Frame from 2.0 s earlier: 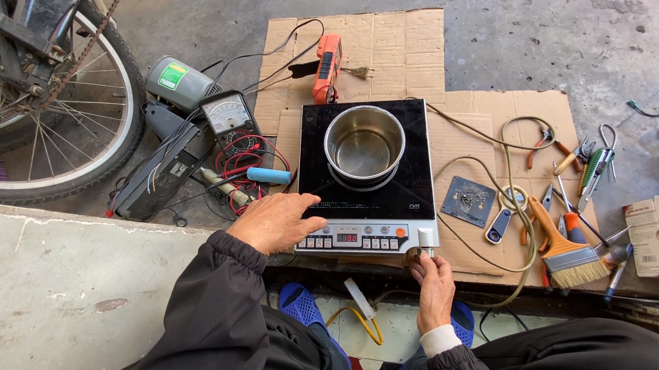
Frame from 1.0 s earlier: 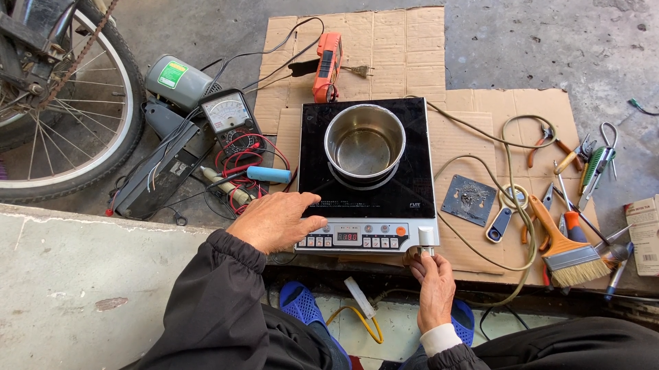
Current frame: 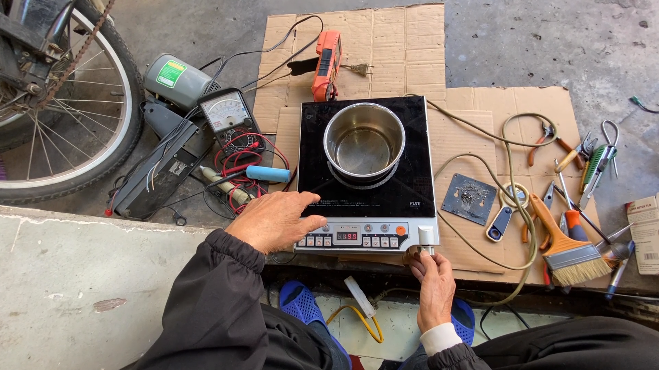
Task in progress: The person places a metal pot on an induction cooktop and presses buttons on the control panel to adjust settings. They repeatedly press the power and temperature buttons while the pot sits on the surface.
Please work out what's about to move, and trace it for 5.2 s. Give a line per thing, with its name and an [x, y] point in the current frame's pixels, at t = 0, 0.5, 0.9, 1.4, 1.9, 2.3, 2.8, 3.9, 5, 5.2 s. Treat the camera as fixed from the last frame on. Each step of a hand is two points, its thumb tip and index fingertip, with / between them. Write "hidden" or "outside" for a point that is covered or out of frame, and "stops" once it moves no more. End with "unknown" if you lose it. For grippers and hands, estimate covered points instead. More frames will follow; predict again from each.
left hand: [322, 220]/[317, 197] [322, 219]/[317, 197] [322, 219]/[317, 197] [322, 220]/[317, 197] [323, 220]/[317, 197] [323, 222]/[318, 197] [326, 151]/[313, 144] [336, 143]/[338, 143] [317, 159]/[308, 119] [309, 175]/[302, 141]

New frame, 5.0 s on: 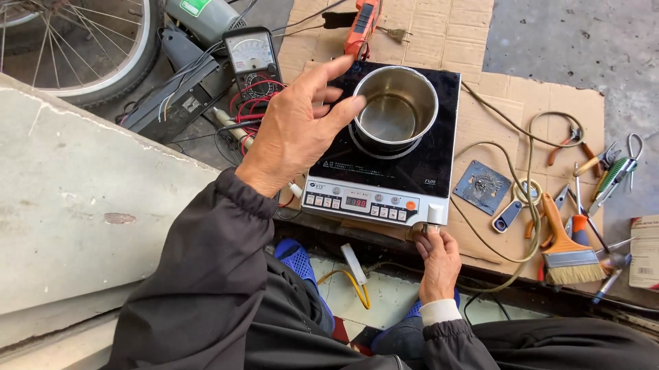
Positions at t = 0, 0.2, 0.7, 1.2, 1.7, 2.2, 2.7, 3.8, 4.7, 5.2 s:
left hand: [360, 102]/[356, 57] [340, 124]/[339, 86] [337, 139]/[341, 110] [338, 162]/[341, 133] [337, 167]/[340, 138] [339, 170]/[343, 141] [330, 178]/[334, 147] [330, 181]/[336, 150] [332, 181]/[338, 151] [326, 185]/[333, 153]
right hand: [433, 228]/[435, 226] [427, 225]/[434, 228] [406, 243]/[413, 243] [379, 250]/[377, 242] [382, 253]/[382, 249] [380, 251]/[383, 255] [380, 255]/[382, 249] [377, 257]/[382, 248] [395, 248]/[396, 237] [395, 253]/[397, 239]

